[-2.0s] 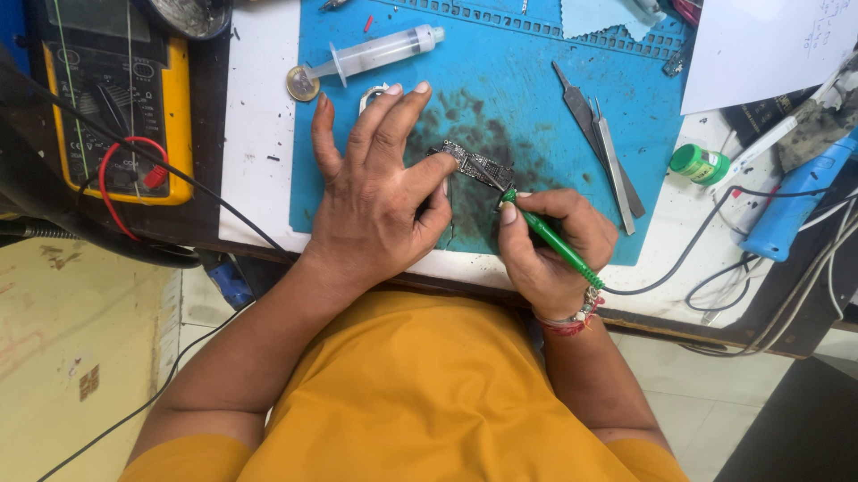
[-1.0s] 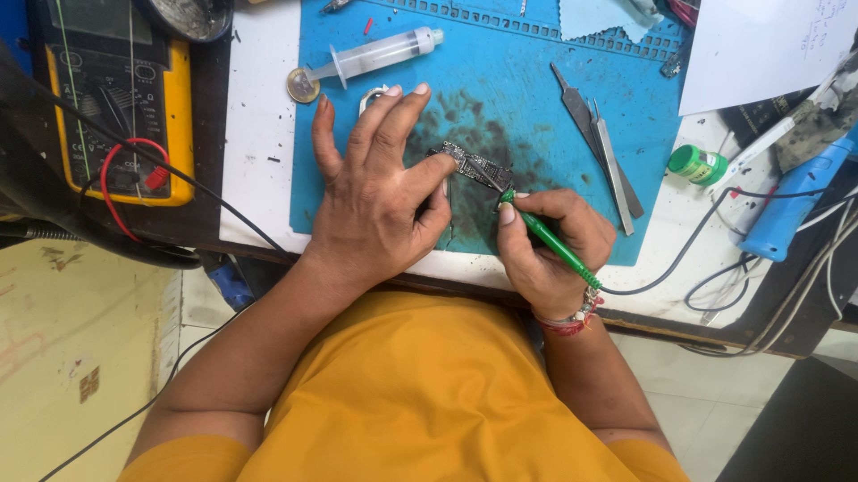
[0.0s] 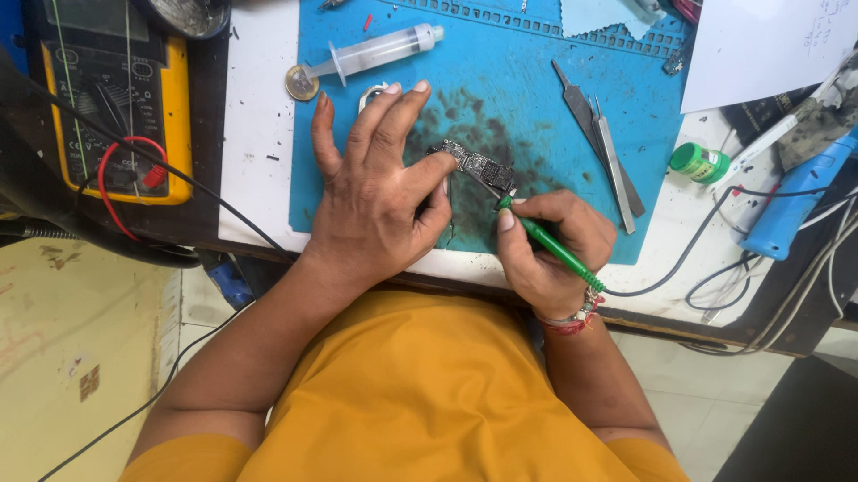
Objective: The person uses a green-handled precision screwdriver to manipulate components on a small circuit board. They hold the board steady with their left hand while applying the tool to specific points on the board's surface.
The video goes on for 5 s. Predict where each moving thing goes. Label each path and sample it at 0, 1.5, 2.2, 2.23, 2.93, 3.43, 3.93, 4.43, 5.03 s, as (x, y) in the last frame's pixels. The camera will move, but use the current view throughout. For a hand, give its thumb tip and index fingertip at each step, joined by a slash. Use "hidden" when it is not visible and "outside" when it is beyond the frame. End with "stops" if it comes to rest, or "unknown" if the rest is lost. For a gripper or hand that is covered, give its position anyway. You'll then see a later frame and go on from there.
small circuit board: (477, 166) (485, 150) stops
left hand: (448, 186)/(446, 170) (452, 189)/(442, 152) (447, 189)/(445, 174) stops
right hand: (507, 207)/(522, 207) (521, 204)/(537, 191) (510, 211)/(525, 208) stops

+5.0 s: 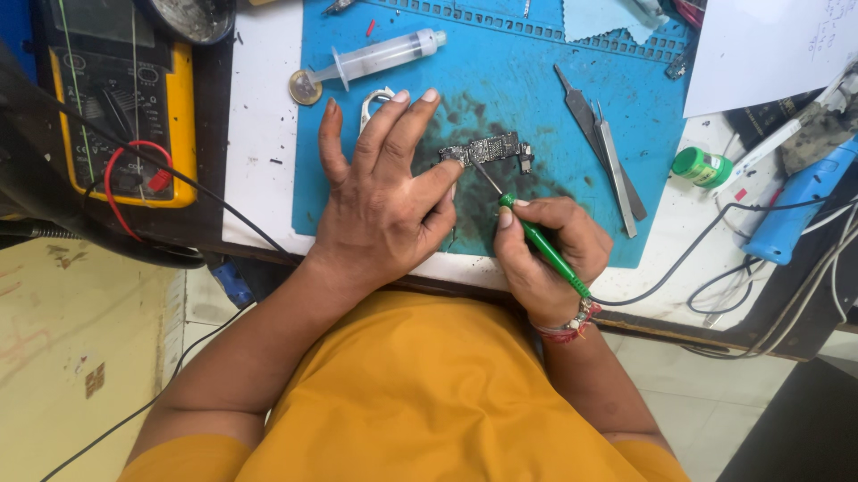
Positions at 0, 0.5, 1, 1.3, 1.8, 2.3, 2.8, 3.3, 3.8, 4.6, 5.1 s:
green-handled precision tool: (531, 233) (531, 233) (534, 229) (532, 232) (535, 232) (551, 232) (613, 237) (569, 220) (548, 230) (542, 226) (542, 225)
small circuit board: (485, 150) (487, 148) (489, 145) (488, 150) (487, 151) (484, 155) (492, 160) (477, 152) (467, 154) stops
left hand: (452, 192)/(450, 175) (455, 192)/(451, 174) (457, 192)/(451, 174) (454, 191)/(453, 171) (454, 191)/(453, 171) (454, 197)/(448, 164) (463, 222)/(509, 176) (456, 185)/(454, 151) (458, 181)/(450, 162) stops
right hand: (507, 209)/(524, 209) (506, 210)/(524, 210) (510, 204)/(527, 204) (508, 206)/(522, 206) (511, 205)/(525, 204) (524, 210)/(541, 197) (599, 227)/(627, 208) (543, 202)/(562, 189) (517, 206)/(534, 201) stops

